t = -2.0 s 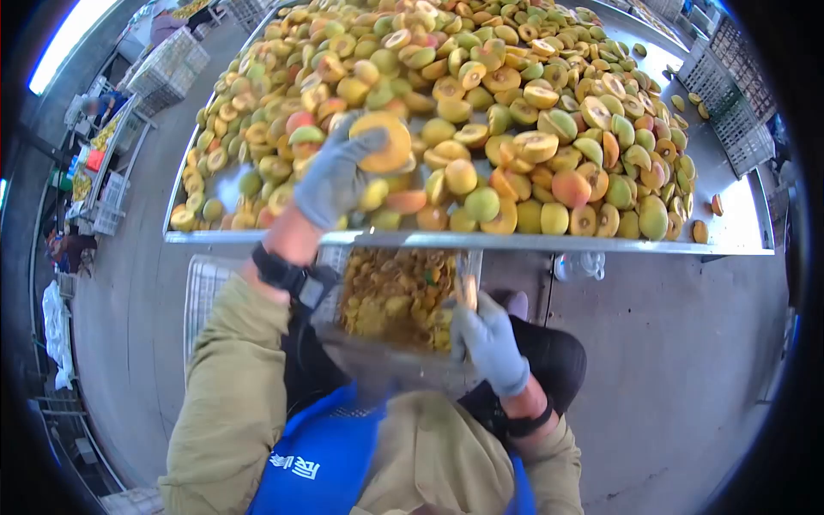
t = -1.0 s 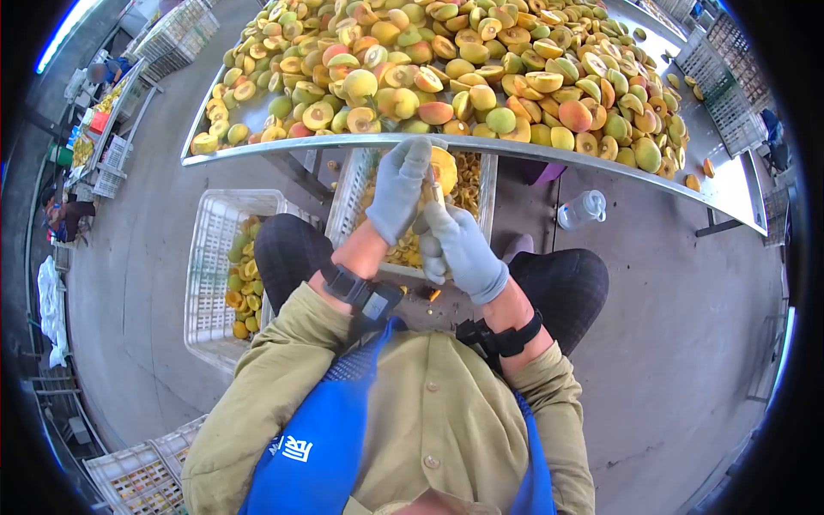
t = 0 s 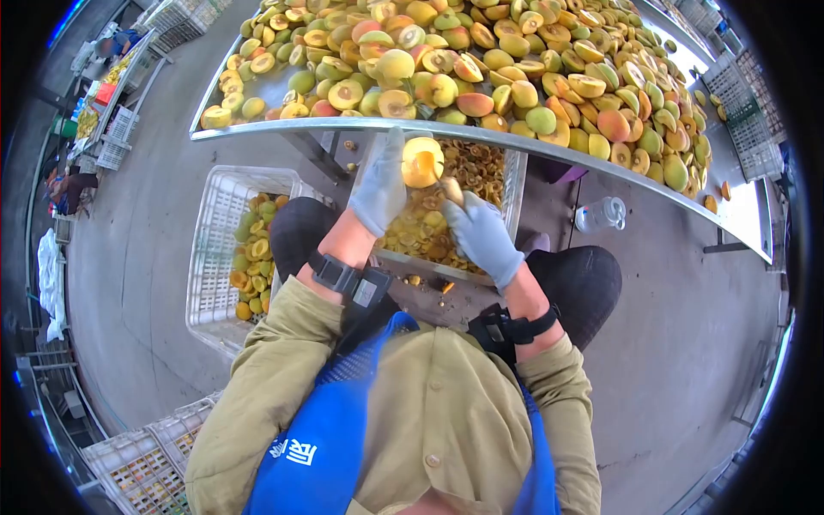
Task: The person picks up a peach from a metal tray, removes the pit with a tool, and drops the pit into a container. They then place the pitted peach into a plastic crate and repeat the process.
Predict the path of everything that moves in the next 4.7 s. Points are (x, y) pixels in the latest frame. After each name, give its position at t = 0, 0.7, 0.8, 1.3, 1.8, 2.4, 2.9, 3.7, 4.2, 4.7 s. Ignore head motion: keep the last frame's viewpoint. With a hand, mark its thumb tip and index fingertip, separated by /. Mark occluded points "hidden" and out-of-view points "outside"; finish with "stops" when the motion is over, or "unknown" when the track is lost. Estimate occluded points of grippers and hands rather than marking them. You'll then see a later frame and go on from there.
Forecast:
wooden-handled pitting tool: (452, 191) (469, 197) (465, 195) (492, 183) (442, 167) (427, 170) (459, 188) (520, 196) (481, 175) (442, 170)
yellow-green peach half: (442, 90) (442, 90) (442, 90) (441, 85) (429, 150) (426, 150) (375, 146) hidden hidden hidden
yellow peach half: (469, 68) (469, 68) (469, 68) (469, 68) (469, 68) (469, 68) (469, 68) (473, 69) (456, 141) (430, 147)
left hand: (394, 130)/(424, 138) (247, 165)/(244, 154) (307, 136)/(296, 112) (445, 86)/(451, 78) (407, 123)/(434, 130) (415, 121)/(431, 133) (357, 120)/(375, 120) (480, 69)/(471, 48) (461, 137)/(461, 116) (408, 124)/(427, 125)
right hand: (448, 205)/(455, 218) (465, 210)/(478, 217) (463, 208)/(476, 215) (484, 198)/(483, 205) (435, 183)/(444, 191) (424, 178)/(419, 200) (469, 186)/(450, 210) (521, 202)/(502, 220) (473, 192)/(475, 203) (433, 183)/(439, 190)

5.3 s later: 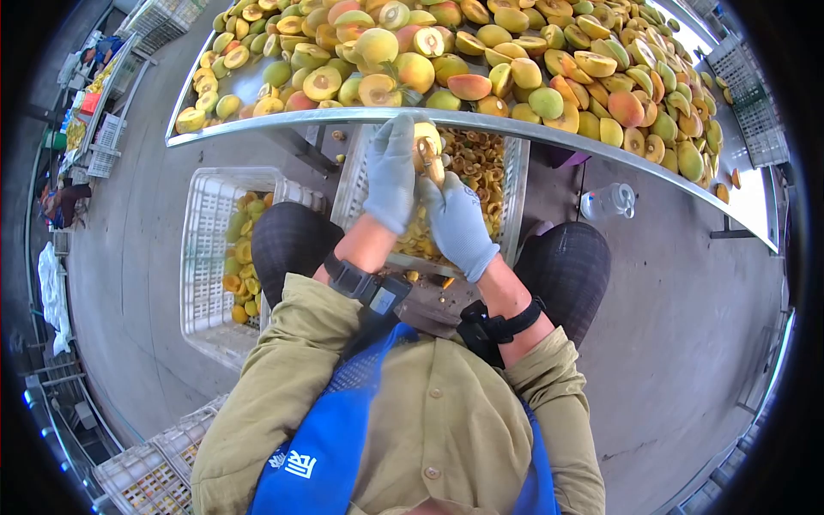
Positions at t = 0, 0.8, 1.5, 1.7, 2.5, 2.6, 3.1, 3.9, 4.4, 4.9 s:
wooden-handled pitting tool: (434, 169) (424, 172) (424, 178) (422, 177) (428, 181) (437, 179) (426, 179) stops
yellow peach half: (424, 145) (419, 149) (419, 154) (418, 153) (414, 162) (412, 161) (421, 158) (412, 159) (411, 153) (418, 155)
left hand: (402, 117)/(426, 121) (396, 124)/(416, 127) (404, 128)/(421, 134) (404, 128)/(419, 136) (395, 135)/(416, 140) (392, 133)/(411, 135) (403, 131)/(421, 134) (397, 133)/(413, 138) (389, 130)/(408, 131) (404, 134)/(422, 134)
right hand: (426, 182)/(433, 190) (418, 186)/(426, 192) (415, 194)/(424, 202) (414, 192)/(427, 195) (420, 199)/(432, 201) (426, 193)/(435, 199) (416, 191)/(422, 206) (412, 198)/(428, 200) (408, 191)/(420, 199) (411, 188)/(412, 212)

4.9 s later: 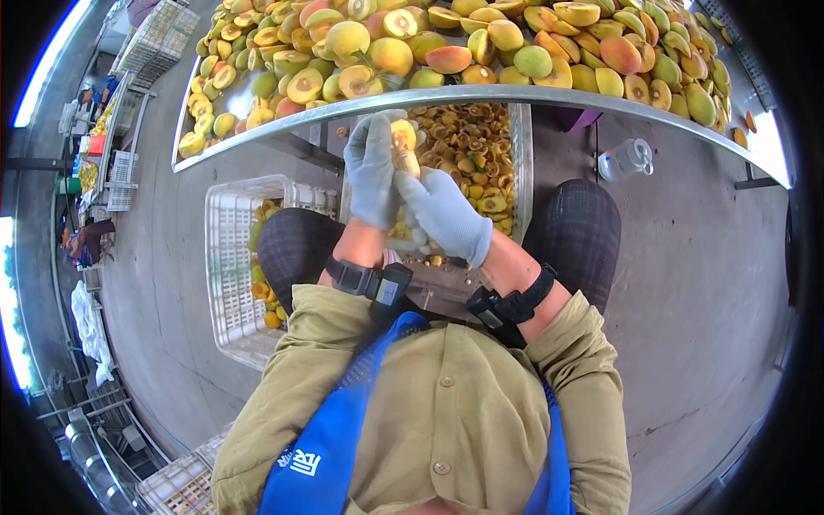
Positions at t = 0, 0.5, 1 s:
wooden-handled pitting tool: (408, 162) (410, 184) (430, 179)
yellow peach half: (402, 138) (404, 160) (341, 151)
left hand: (381, 120)/(402, 116) (390, 128)/(412, 138) (323, 136)/(333, 126)
right hand: (399, 173)/(406, 196) (406, 193)/(410, 229) (429, 179)/(419, 216)

